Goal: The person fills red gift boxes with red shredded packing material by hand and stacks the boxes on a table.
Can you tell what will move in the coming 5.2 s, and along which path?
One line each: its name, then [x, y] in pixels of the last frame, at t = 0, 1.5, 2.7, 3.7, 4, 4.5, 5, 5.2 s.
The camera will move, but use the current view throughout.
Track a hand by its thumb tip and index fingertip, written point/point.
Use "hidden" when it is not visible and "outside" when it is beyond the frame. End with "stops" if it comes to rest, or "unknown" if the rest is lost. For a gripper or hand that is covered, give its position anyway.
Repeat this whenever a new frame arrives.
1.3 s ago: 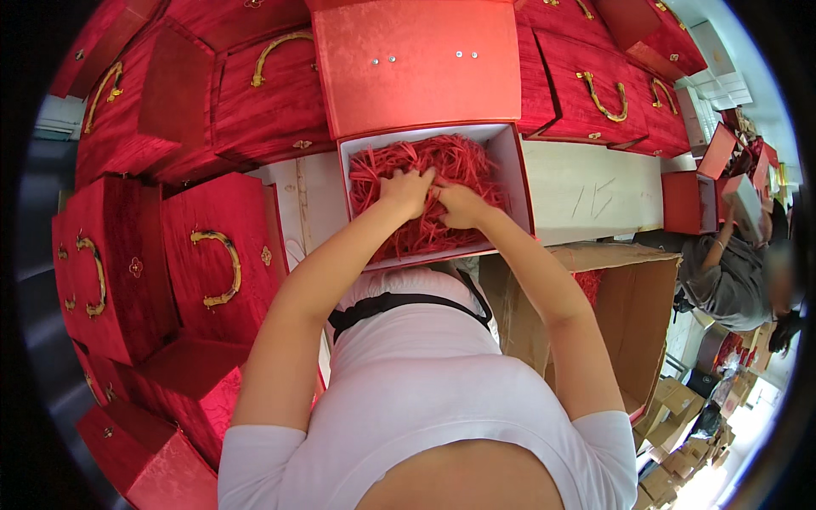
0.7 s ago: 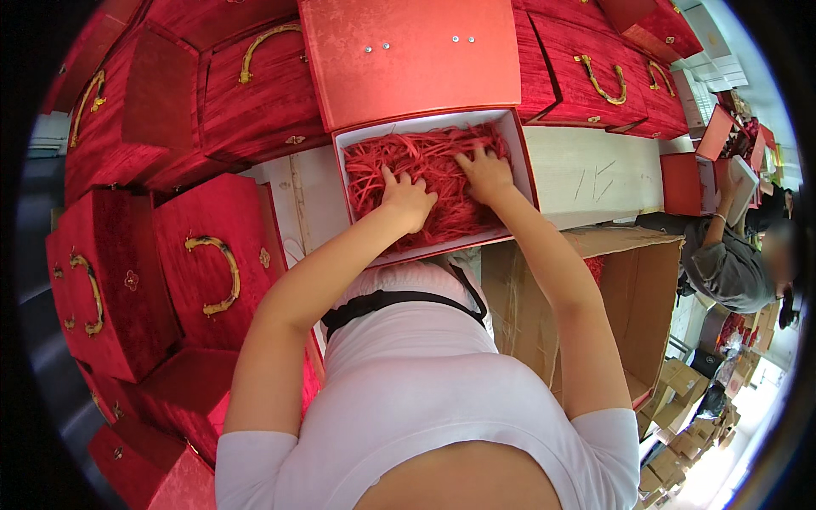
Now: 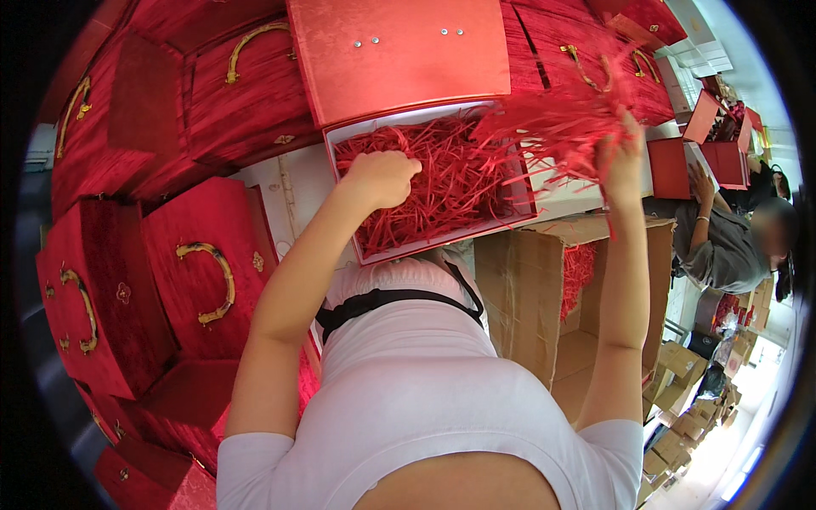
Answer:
bunch of red shredded paper: [431, 181] [418, 180] [418, 179] [423, 177] [422, 172] [413, 172] [424, 170] [434, 171]
left hand: [401, 184]/[410, 173] [387, 210]/[386, 199] [427, 213]/[437, 200] [370, 183]/[372, 184] [369, 175]/[369, 177] [358, 224]/[359, 220] [323, 211]/[311, 192] [359, 237]/[335, 187]
right hand: [602, 130]/[610, 100] [454, 153]/[453, 151] [458, 162]/[447, 145] [472, 202]/[468, 190] [488, 189]/[483, 184] [420, 201]/[415, 191] [419, 222]/[400, 206] [518, 210]/[514, 194]

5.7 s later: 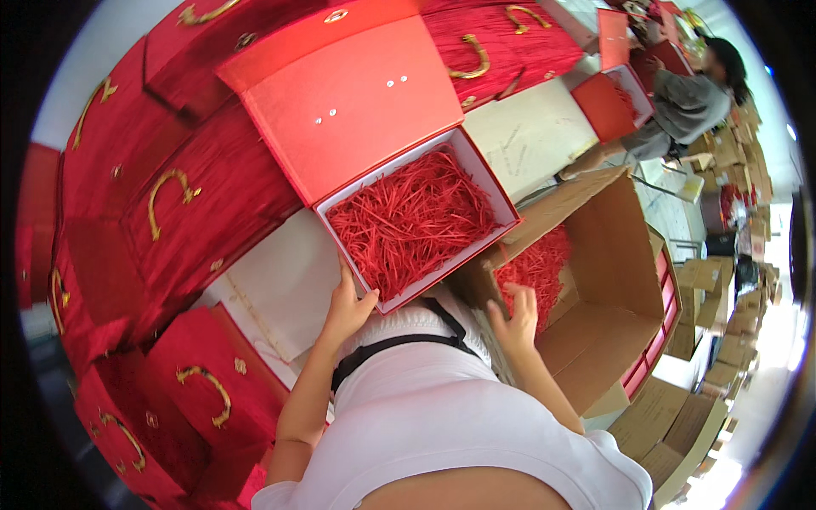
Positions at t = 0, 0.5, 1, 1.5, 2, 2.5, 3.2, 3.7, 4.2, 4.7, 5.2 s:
red velvet gift box with gold handle: [402, 189] [480, 142] [546, 116] [577, 97] [567, 123] stops
bunch of red shredded paper: [412, 222] [503, 172] [559, 143] [583, 126] [589, 118] stops
red velvet gift box with gold handle: outside outside outside outside outside outside outside outside [184, 508] [135, 420] [200, 243]
left hand: [373, 293]/[339, 249] [458, 230]/[435, 192] [539, 180]/[501, 148] [578, 149]/[543, 130] [491, 174]/[506, 172] [250, 409]/[239, 385] outside outside outside outside [227, 456]/[183, 465]
right hand: [496, 303]/[509, 288] [513, 359]/[518, 348] [512, 348]/[515, 336] [511, 345]/[515, 337] [516, 315]/[516, 303] [337, 273]/[324, 271] unknown

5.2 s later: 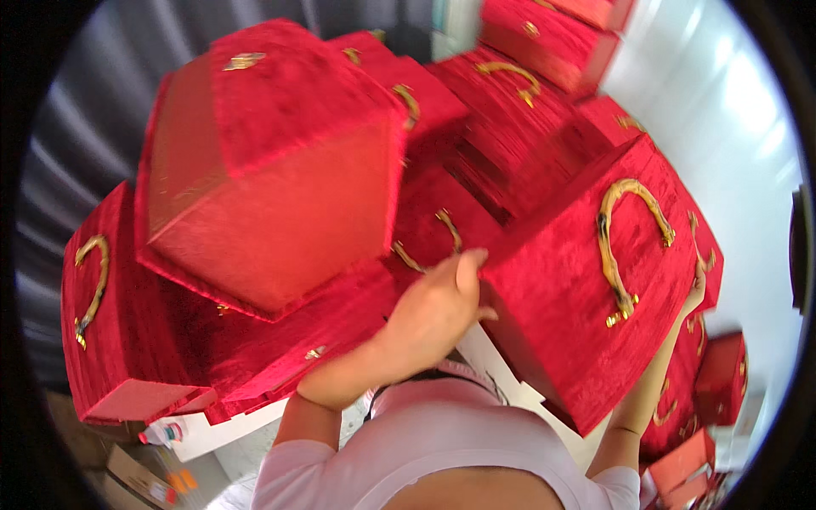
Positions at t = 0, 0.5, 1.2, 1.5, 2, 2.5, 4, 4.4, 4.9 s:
red velvet gift box with gold handle: [594, 280] [574, 353] [537, 359] [538, 356] [538, 357] [538, 358] [565, 328] stops
red velvet gift box with gold handle: [270, 172] [270, 172] [270, 172] [270, 172] [270, 172] [270, 172] [270, 172] [270, 172] [354, 104]
left hand: [485, 310]/[477, 251] [533, 309]/[537, 264] [513, 301]/[512, 283] [499, 290]/[505, 292] [461, 357]/[459, 347] [468, 358]/[469, 345] [482, 387]/[493, 377] [483, 384]/[494, 377] [397, 357]/[347, 239]
right hand: [695, 265]/[687, 247] [638, 415]/[636, 413] [573, 428]/[568, 432] [570, 427]/[566, 430] [516, 411]/[515, 405] [502, 397]/[501, 401] [646, 316]/[678, 293] [617, 284]/[631, 269] [454, 214]/[447, 153]

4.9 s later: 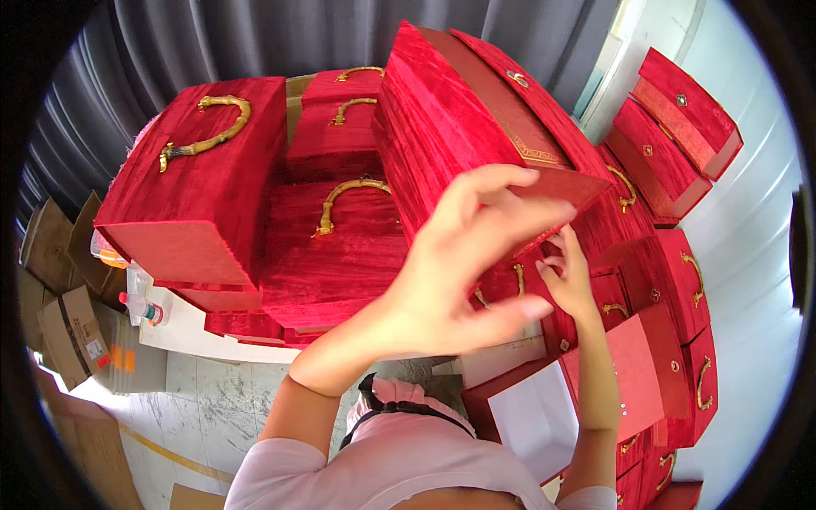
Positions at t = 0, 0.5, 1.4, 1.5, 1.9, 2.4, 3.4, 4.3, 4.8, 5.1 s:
red velvet gift box with gold handle: [561, 402] [561, 402] [561, 402] [561, 402] [552, 416] stops
red velvet gift box with gold handle: [482, 140] [486, 140] [418, 191] stops
left hand: [539, 309]/[546, 221] [459, 214]/[457, 148] [393, 344]/[391, 343] [452, 363]/[456, 359] [480, 382]/[490, 368] [491, 356]/[499, 345] [481, 444]/[489, 445] [476, 505]/outside outside outside
right hand: [540, 264]/[556, 216] [529, 251]/[537, 208] [511, 280]/[555, 240] [525, 353]/[553, 332] [487, 467]/[503, 472] outside outside outside outside outside

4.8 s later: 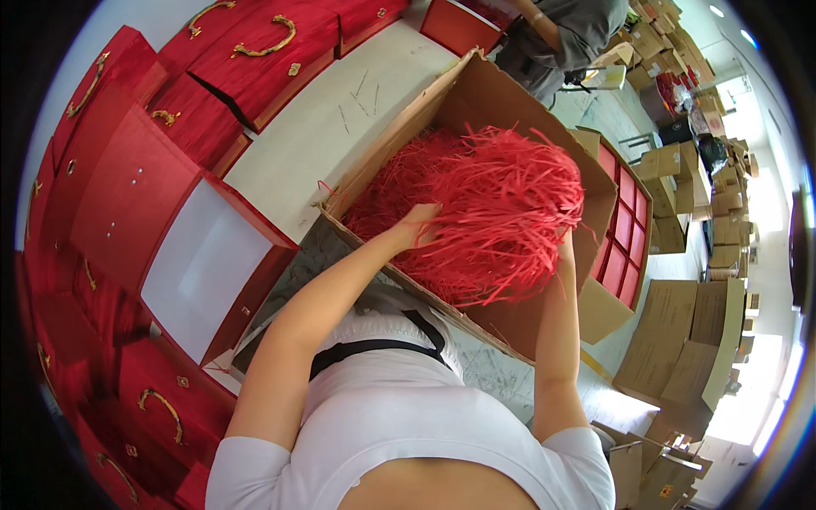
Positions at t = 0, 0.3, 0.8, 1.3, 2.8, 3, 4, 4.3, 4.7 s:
bunch of red shredded paper: [504, 214] [560, 207] [563, 167] [473, 189] [215, 274] [215, 273] [238, 267] [223, 272] [233, 268]
left hand: [445, 228]/[450, 207] [405, 229]/[408, 222] [510, 290]/[513, 262] [470, 180]/[471, 168] [196, 288]/[192, 300] [202, 276]/[194, 275] [247, 309]/[235, 283] [203, 297]/[201, 286] [206, 288]/[201, 273]
right hand: [542, 221]/[545, 203] [583, 208]/[592, 188] [584, 177]/[605, 162] [487, 227]/[498, 206] [231, 255]/[234, 240] [225, 250]/[222, 243] [271, 261]/[244, 224] [249, 244]/[233, 226] [252, 262]/[226, 260]

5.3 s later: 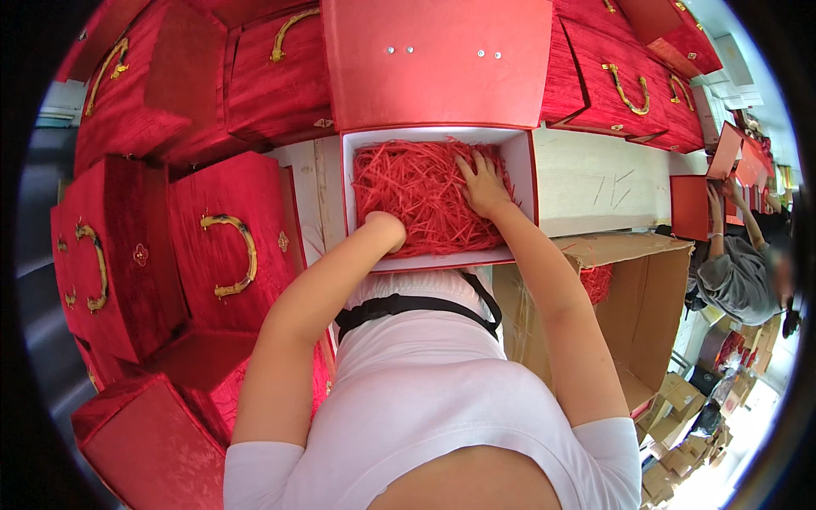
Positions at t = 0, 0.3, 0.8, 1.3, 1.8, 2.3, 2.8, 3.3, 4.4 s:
red velvet gift box with gold handle: [439, 157] [439, 157] [439, 157] [440, 159] [515, 152] [579, 152] [637, 159] [658, 155] hidden
red velvet gift box with gold handle: [150, 444] [150, 444] [150, 444] [150, 444] [150, 444] hidden hidden hidden [149, 482]
bunch of red shredded paper: [430, 196] [430, 199] [438, 201] [438, 197] [508, 188] [571, 189] [632, 190] [656, 183] hidden
left hand: [385, 245]/[387, 243] [392, 218]/[396, 218] [387, 166]/[397, 156] [359, 231]/[349, 185] [451, 223]/[430, 167] [530, 208]/[506, 160] [614, 204]/[586, 167] [638, 192]/[628, 186] outside
right hand: [462, 189]/[457, 158] [463, 188]/[458, 157] [474, 195]/[471, 167] [534, 245]/[539, 241] [551, 264]/[567, 254] [545, 301]/[556, 289] [552, 319]/[565, 304] [543, 309]/[554, 287] [138, 349]/[126, 308]

